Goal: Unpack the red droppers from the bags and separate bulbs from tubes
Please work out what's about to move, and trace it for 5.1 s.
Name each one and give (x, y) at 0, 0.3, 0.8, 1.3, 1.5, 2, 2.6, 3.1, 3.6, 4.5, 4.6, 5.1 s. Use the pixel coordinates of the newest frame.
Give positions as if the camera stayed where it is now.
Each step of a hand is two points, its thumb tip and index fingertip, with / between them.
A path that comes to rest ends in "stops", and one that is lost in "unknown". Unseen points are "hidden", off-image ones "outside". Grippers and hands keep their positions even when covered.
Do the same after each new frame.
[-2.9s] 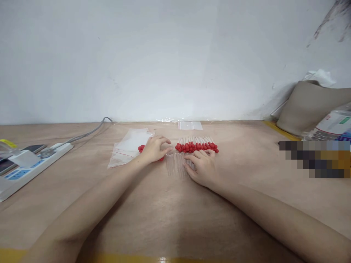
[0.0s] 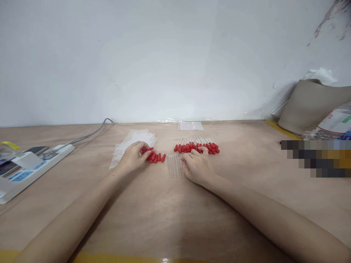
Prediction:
red dropper bulb: (176, 148) (176, 148) (177, 147) (167, 143) (168, 154) (172, 163) (174, 171) (162, 158) (149, 146) (158, 156) hidden hidden
clear dropper tube: (178, 141) (178, 141) (179, 140) (172, 134) (179, 146) (183, 164) (181, 171) (180, 173) (184, 154) hidden hidden hidden
left hand: (151, 151)/(149, 151) (153, 151)/(150, 150) (179, 150)/(173, 151) (166, 145)/(164, 146) (165, 157)/(163, 157) (169, 166)/(170, 161) (175, 171)/(176, 169) (173, 174)/(173, 174) (148, 148)/(155, 141) (165, 156)/(163, 155) (170, 156)/(168, 155) (181, 148)/(179, 150)
right hand: (185, 161)/(184, 162) (175, 171)/(179, 164) (186, 165)/(188, 166) (192, 159)/(191, 161) (189, 161)/(189, 148) (186, 165)/(185, 164) (186, 171)/(187, 172) (189, 172)/(181, 174) (194, 159)/(188, 155) (177, 177)/(180, 168) (178, 177)/(180, 167) (194, 158)/(193, 158)

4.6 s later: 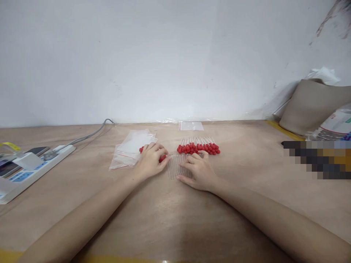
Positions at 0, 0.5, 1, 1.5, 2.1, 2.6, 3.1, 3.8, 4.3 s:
red dropper bulb: hidden (180, 147) (175, 159) (179, 163) (179, 170) (166, 158) (154, 147) hidden hidden
clear dropper tube: hidden (182, 141) (187, 157) (186, 164) (184, 170) (185, 170) (189, 155) (186, 158) hidden
left hand: (170, 157)/(168, 155) (181, 149)/(179, 150) (169, 161)/(168, 161) (179, 167)/(182, 158) (179, 170)/(182, 169) (173, 170)/(175, 171) (153, 149)/(154, 147) (165, 150)/(163, 150) (180, 147)/(177, 146)
right hand: (179, 177)/(181, 168) (195, 159)/(194, 158) (190, 163)/(189, 150) (189, 164)/(188, 164) (189, 169)/(189, 170) (198, 168)/(190, 172) (195, 159)/(193, 159) (192, 162)/(188, 159) (177, 173)/(184, 168)

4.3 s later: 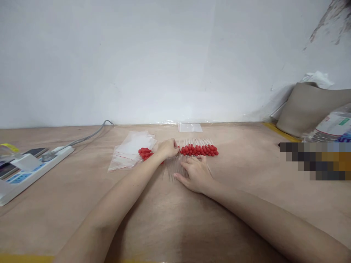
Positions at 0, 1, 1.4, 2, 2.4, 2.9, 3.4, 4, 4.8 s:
red dropper bulb: (178, 149) (170, 159) (175, 163) (177, 171) (169, 165) (159, 157) (158, 154) (160, 157) hidden
clear dropper tube: (180, 142) (182, 158) (185, 164) (182, 171) (182, 174) (192, 159) (193, 157) hidden hidden
left hand: (178, 149)/(175, 148) (165, 162)/(166, 163) (173, 166)/(176, 159) (177, 170)/(178, 171) (176, 173)/(175, 176) (160, 160)/(161, 165) (160, 155)/(161, 156) (165, 158)/(164, 156) (184, 145)/(184, 144)
right hand: (175, 174)/(182, 170) (189, 162)/(189, 153) (188, 166)/(185, 164) (185, 171)/(185, 172) (190, 173)/(183, 176) (200, 161)/(195, 160) (199, 161)/(196, 160) (184, 171)/(186, 166) (192, 161)/(192, 162)

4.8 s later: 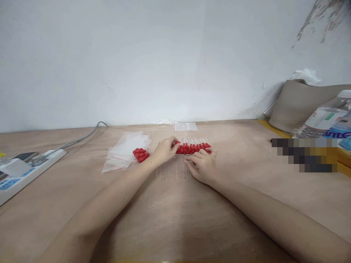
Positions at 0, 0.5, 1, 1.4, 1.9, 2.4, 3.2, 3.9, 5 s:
red dropper bulb: (177, 145) (172, 164) (174, 166) (174, 170) (156, 153) (138, 139) (133, 150) hidden hidden
clear dropper tube: (182, 140) (182, 163) (181, 167) (180, 169) (178, 174) (194, 154) hidden hidden hidden
red dropper bulb: hidden hidden hidden hidden hidden hidden (177, 150) (179, 146) (173, 169)
clear dropper tube: hidden hidden hidden hidden hidden hidden hidden (184, 142) (185, 168)
left hand: (179, 144)/(179, 143) (165, 167)/(170, 164) (176, 168)/(177, 165) (175, 170)/(175, 170) (172, 173)/(172, 176) (136, 141)/(141, 139) (134, 141)/(136, 145) (184, 147)/(182, 145) (166, 172)/(170, 168)
right hand: (187, 160)/(187, 161) (185, 164)/(182, 159) (185, 165)/(184, 166) (182, 170)/(183, 170) (189, 173)/(178, 178) (203, 157)/(198, 152) (188, 171)/(191, 164) (196, 158)/(196, 160) (189, 168)/(185, 162)

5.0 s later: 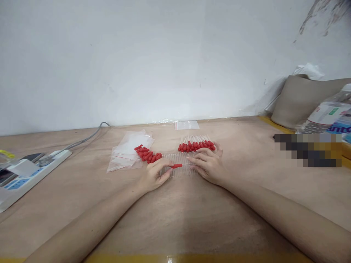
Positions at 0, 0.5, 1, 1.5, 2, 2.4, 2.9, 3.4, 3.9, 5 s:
red dropper bulb: (177, 166) (177, 167) (177, 171) (152, 156) (134, 145) (136, 148) (136, 148) hidden hidden hidden
clear dropper tube: (188, 165) (184, 167) (184, 172) (191, 154) (192, 153) (194, 160) hidden hidden hidden hidden
red dropper bulb: hidden hidden hidden hidden hidden (179, 148) (180, 146) (172, 148) (177, 163) hidden
clear dropper tube: hidden hidden hidden hidden hidden hidden (183, 140) (183, 143) (187, 163) (183, 175)
left hand: (169, 170)/(173, 165) (179, 168)/(180, 166) (176, 171)/(178, 171) (154, 151)/(160, 148) (143, 142)/(141, 137) (137, 136)/(140, 135) (184, 146)/(181, 143) (168, 151)/(171, 149) (175, 166)/(178, 161) (175, 175)/(176, 177)
right hand: (192, 165)/(188, 159) (188, 167)/(189, 168) (191, 171)/(188, 171) (199, 159)/(194, 155) (200, 157)/(195, 152) (197, 161)/(194, 160) (190, 167)/(190, 153) (197, 155)/(199, 143) (191, 164)/(188, 162) (196, 174)/(187, 175)

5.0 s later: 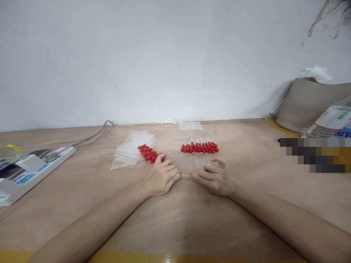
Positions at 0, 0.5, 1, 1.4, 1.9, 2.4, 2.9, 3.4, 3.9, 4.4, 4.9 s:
red dropper bulb: hidden (146, 142) (146, 147) (148, 150) hidden hidden hidden hidden hidden hidden hidden
clear dropper tube: (186, 175) (192, 153) hidden hidden hidden hidden hidden hidden hidden hidden hidden
red dropper bulb: hidden hidden hidden hidden (196, 146) (197, 142) (197, 164) (194, 172) (195, 173) (213, 150) (217, 155)
clear dropper tube: hidden hidden hidden hidden hidden hidden (187, 165) (189, 171) (188, 172) (175, 153) (169, 159)
left hand: (178, 175)/(179, 177) (147, 143)/(150, 137) (151, 147)/(151, 146) (154, 147)/(154, 147) (194, 187)/(201, 173) (185, 173)/(189, 163) (185, 167)/(187, 165) (186, 170)/(185, 170) (185, 170)/(182, 175) (168, 162)/(175, 155) (166, 164)/(170, 165)
right hand: (199, 175)/(190, 176) (198, 158)/(193, 156) (188, 167)/(190, 163) (194, 158)/(193, 157) (192, 144)/(195, 146) (198, 139)/(197, 142) (204, 161)/(199, 163) (194, 171)/(194, 172) (199, 170)/(193, 173) (215, 155)/(210, 151) (215, 157)/(218, 157)

